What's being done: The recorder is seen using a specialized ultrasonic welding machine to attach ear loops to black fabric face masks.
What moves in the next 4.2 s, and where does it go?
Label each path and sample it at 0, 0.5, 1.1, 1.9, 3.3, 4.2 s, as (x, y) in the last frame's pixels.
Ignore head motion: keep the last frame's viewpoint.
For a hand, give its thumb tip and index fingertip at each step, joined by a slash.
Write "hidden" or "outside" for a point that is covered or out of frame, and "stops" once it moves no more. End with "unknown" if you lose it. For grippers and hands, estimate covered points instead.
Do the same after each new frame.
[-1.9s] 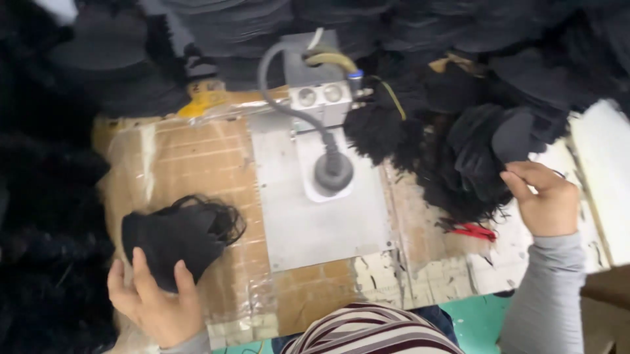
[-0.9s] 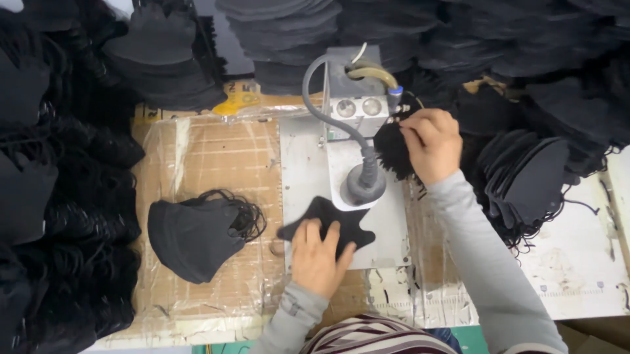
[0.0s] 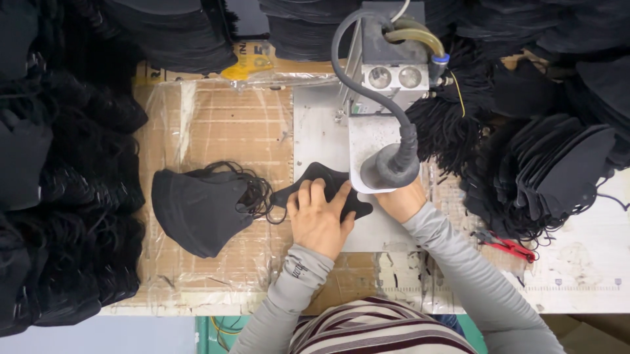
black fabric face mask: (323, 191) (318, 170) (314, 166) (267, 214) (201, 216) (201, 216)
black fabric face mask: hidden hidden hidden (567, 179) (584, 171) (364, 203)
left hand: (353, 216)/(348, 182) (348, 193)/(341, 160) (348, 187)/(340, 154) (256, 223)/(250, 194) (312, 235)/(308, 209) (345, 242)/(348, 225)
right hand: (369, 181)/(372, 169) (394, 209)/(385, 205) (372, 183)/(375, 170) (540, 203)/(569, 190) (570, 209)/(577, 202) (412, 217)/(405, 203)

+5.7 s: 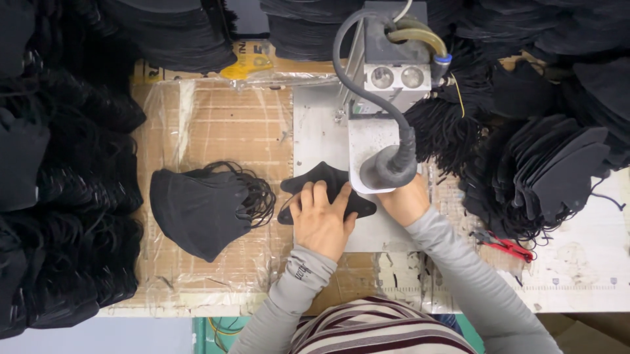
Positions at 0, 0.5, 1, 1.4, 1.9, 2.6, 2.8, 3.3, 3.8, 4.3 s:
black fabric face mask: (325, 194) (318, 177) (319, 173) (320, 177) (222, 202) (207, 219) stops
black fabric face mask: (571, 175) (571, 175) (571, 175) (571, 175) (591, 171) (432, 229) (407, 238) (358, 222) (333, 195) (327, 193)
left hand: (354, 215)/(348, 183) (350, 197)/(341, 165) (348, 193)/(338, 160) (340, 197)/(325, 163) (220, 227)/(196, 198) (364, 251)/(365, 247) (382, 263)/(380, 250) (351, 248)/(351, 228) (352, 219)/(353, 187) (354, 217)/(349, 187)
right hand: (375, 186)/(375, 174) (381, 196)/(382, 183) (375, 188)/(377, 173) (429, 200)/(435, 188) (556, 209)/(586, 198) (429, 258)/(449, 249) (406, 264)/(420, 252) (416, 115)/(416, 109) (391, 188)/(392, 178) (371, 182)/(376, 171)

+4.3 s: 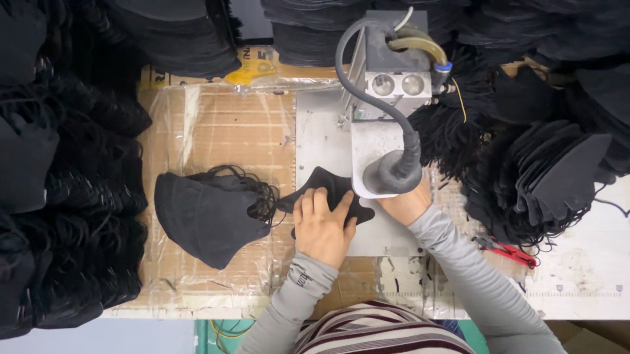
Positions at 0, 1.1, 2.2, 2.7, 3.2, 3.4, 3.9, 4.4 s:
black fabric face mask: (327, 197) (318, 173) (313, 202) (216, 206) (208, 219) stops
black fabric face mask: (574, 174) (574, 174) (574, 174) (553, 184) (541, 242) (387, 284) (374, 226) (338, 209)
left hand: (354, 220)/(350, 190) (348, 195)/(341, 166) (299, 223)/(297, 192) (216, 230)/(205, 204) (222, 233)/(201, 211) (362, 298)/(349, 260) (354, 256)/(355, 243) (353, 226)/(360, 197)
right hand: (372, 184)/(377, 174) (377, 190)/(381, 175) (525, 202)/(567, 185) (556, 195)/(554, 191) (491, 253)/(496, 241) (421, 277)/(424, 266) (427, 191)/(419, 179) (437, 144)/(436, 140)

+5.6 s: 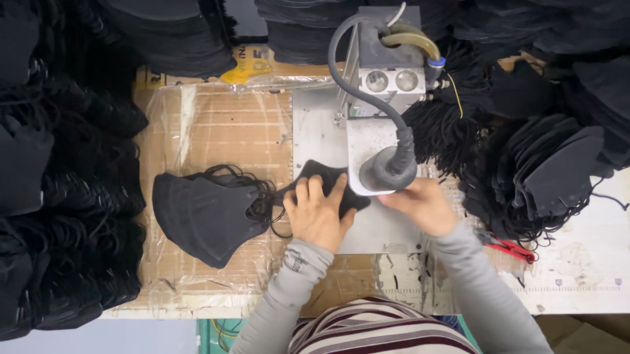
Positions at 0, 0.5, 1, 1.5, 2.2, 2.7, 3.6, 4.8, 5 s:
black fabric face mask: (323, 190) (317, 172) (315, 169) (329, 196) (194, 211) (197, 216) stops
black fabric face mask: (566, 169) (566, 169) (566, 169) (566, 169) (580, 155) (399, 247) (391, 233) (323, 201) (321, 194)
black elastic ear loop: hidden hidden hidden hidden hidden hidden hidden (393, 189) (376, 214)
left hand: (354, 212)/(344, 174) (351, 195)/(338, 158) (350, 192)/(337, 155) (308, 209)/(313, 176) (227, 250)/(172, 209) (395, 283)/(387, 247) (355, 248)/(359, 238) (354, 221)/(345, 187) (355, 220)/(347, 186)
right hand: (386, 197)/(381, 185) (374, 190)/(377, 174) (365, 182)/(372, 169) (469, 191)/(473, 185) (555, 201)/(567, 193) (394, 264)/(399, 259) (400, 250)/(407, 242) (402, 172)/(401, 163) (376, 186)/(376, 170)

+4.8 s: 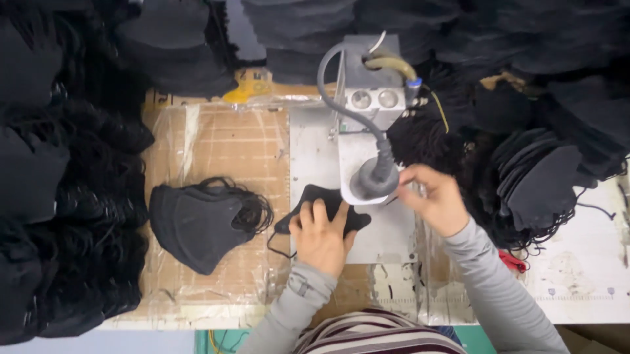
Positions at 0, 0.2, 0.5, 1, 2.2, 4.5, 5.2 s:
black fabric face mask: (323, 212) (321, 206) (320, 202) (321, 201) (314, 179) hidden (205, 225)
black fabric face mask: (547, 185) (547, 185) (547, 185) (547, 185) (547, 185) (543, 190) (377, 224)
black elastic ear loop: (390, 201) (375, 225) (374, 225) (375, 221) hidden hidden hidden
left hand: (353, 232)/(344, 199) (354, 231)/(346, 198) (352, 227)/(346, 198) (350, 226)/(345, 196) (349, 201)/(340, 172) unknown
right hand: (398, 185)/(397, 176) (374, 198)/(373, 183) (366, 193)/(368, 181) (378, 201)/(378, 187) (377, 196)/(377, 183) (520, 213)/(525, 202) (426, 229)/(423, 221)

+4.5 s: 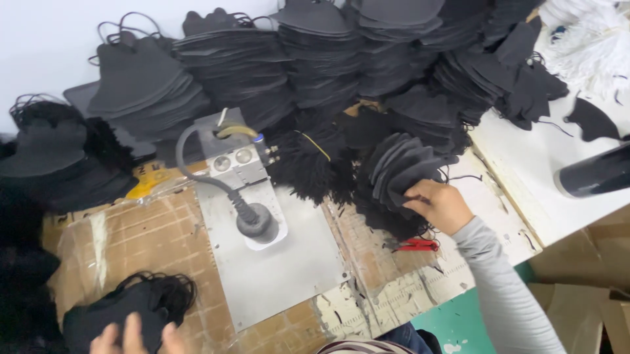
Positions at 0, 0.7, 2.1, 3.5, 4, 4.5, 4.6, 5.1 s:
black fabric face mask: (413, 182) (281, 264) (244, 261) (234, 242) (229, 272) (111, 326) (111, 321) (112, 331)
black fabric face mask: hidden (423, 182) (423, 182) (423, 182) (423, 182) (430, 171) (434, 171) (337, 278)
right hand: (411, 204)/(411, 195) (331, 250)/(324, 245) (297, 230)/(293, 223) (303, 234)/(297, 224) (405, 213)/(420, 186) (430, 205)/(432, 197) (430, 198)/(430, 196) (357, 285)/(352, 273)

